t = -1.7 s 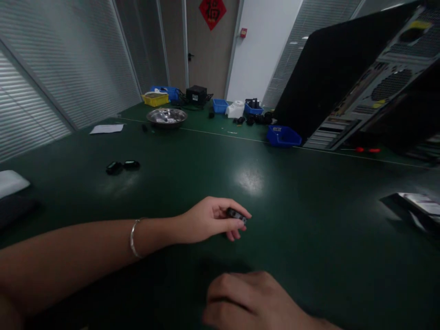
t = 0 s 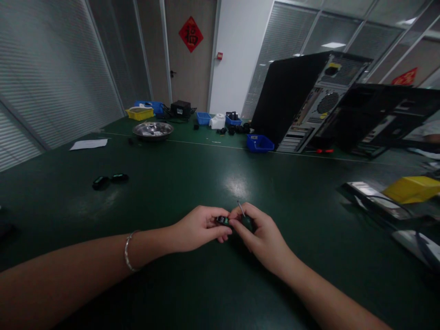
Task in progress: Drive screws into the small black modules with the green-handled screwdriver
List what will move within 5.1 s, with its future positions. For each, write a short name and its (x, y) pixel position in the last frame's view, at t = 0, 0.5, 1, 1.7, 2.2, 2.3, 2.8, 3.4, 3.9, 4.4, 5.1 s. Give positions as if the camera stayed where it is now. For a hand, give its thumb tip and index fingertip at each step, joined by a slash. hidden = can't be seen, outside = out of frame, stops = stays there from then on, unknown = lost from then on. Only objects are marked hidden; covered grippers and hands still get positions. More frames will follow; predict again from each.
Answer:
green-handled screwdriver: (247, 221) (260, 219) (259, 224) (259, 224) (149, 181) (126, 173) (152, 183) (254, 229) (263, 229) stops
small black module: (223, 221) (206, 189) (124, 191) (120, 193) (113, 197) (112, 196) (114, 195) (118, 194) (125, 195) stops
small black module: (120, 178) (120, 178) (120, 178) (120, 178) (120, 178) (120, 178) (151, 187) (238, 227) stops
left hand: (235, 233)/(237, 229) (207, 193)/(214, 189) (124, 188)/(127, 188) (116, 198)/(125, 189) (111, 198)/(118, 196) (110, 199)/(117, 196) (107, 197)/(119, 191) (119, 198)/(122, 190) (123, 201)/(123, 192) (119, 203)/(121, 192) (104, 197)/(133, 189)
right hand: (232, 220)/(230, 223) (243, 215)/(241, 217) (244, 221)/(240, 224) (244, 222)/(240, 228) (138, 187)/(138, 178) (119, 178)/(121, 172) (146, 189)/(145, 182) (244, 231)/(230, 224) (256, 232)/(244, 217) (253, 230)/(241, 224) (252, 231)/(241, 227)

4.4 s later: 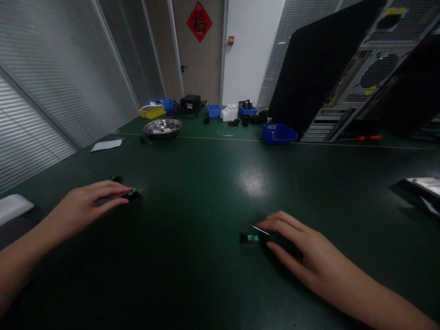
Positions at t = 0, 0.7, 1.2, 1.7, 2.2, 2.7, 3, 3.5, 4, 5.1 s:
green-handled screwdriver: (280, 241) (282, 241) (281, 241) (281, 241) (280, 241) (280, 240) (281, 241) (281, 241) (280, 240) (285, 233)
left hand: (124, 204)/(129, 192) (112, 197)/(140, 189) (123, 195)/(136, 189) (121, 200)/(125, 197) (118, 203)/(127, 200) unknown
right hand: (271, 243)/(256, 233) (270, 243)/(255, 236) (271, 242)/(257, 236) (272, 243)/(256, 237) (271, 243)/(254, 235) (271, 243)/(254, 237) (270, 242)/(255, 236) (270, 242)/(254, 235) (270, 242)/(255, 235) (275, 237)/(263, 215)

